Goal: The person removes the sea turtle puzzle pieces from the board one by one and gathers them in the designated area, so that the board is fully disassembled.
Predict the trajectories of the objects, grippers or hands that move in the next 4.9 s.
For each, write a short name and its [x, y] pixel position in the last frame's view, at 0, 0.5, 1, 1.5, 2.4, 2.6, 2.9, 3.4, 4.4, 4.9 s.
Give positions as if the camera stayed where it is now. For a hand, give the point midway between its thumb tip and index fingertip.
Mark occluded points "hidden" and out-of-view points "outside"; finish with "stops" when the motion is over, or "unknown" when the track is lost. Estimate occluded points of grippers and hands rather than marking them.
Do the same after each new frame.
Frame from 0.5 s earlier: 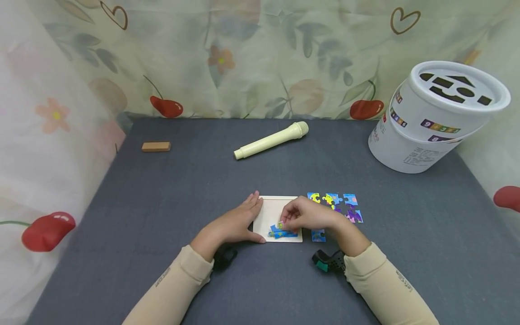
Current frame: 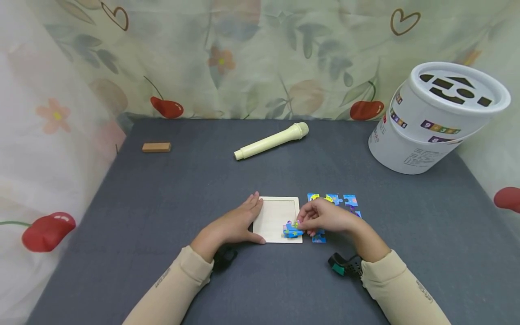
blue and green puzzle piece: [293, 230] [315, 231] [329, 234] [338, 235] [338, 235] [337, 235] [337, 234] [337, 234] [338, 238] [338, 238]
right hand: [297, 225] [317, 226] [332, 231] [340, 231] [340, 231] [340, 231] [339, 231] [339, 232] [341, 235] [333, 228]

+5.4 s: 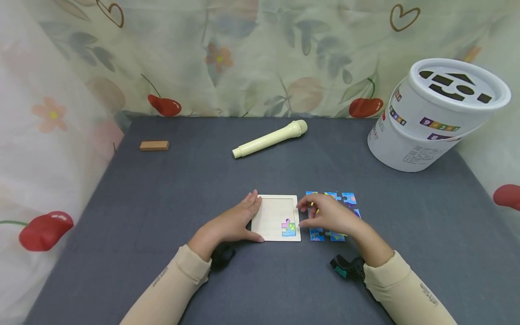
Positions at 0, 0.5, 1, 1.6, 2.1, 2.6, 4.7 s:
pink, green and blue corner puzzle piece: [288, 228] [288, 228] [289, 228] [289, 227] [308, 225] [336, 227] [359, 232]
right hand: [298, 217] [287, 223] [288, 224] [286, 221] [303, 217] [335, 222] [354, 226]

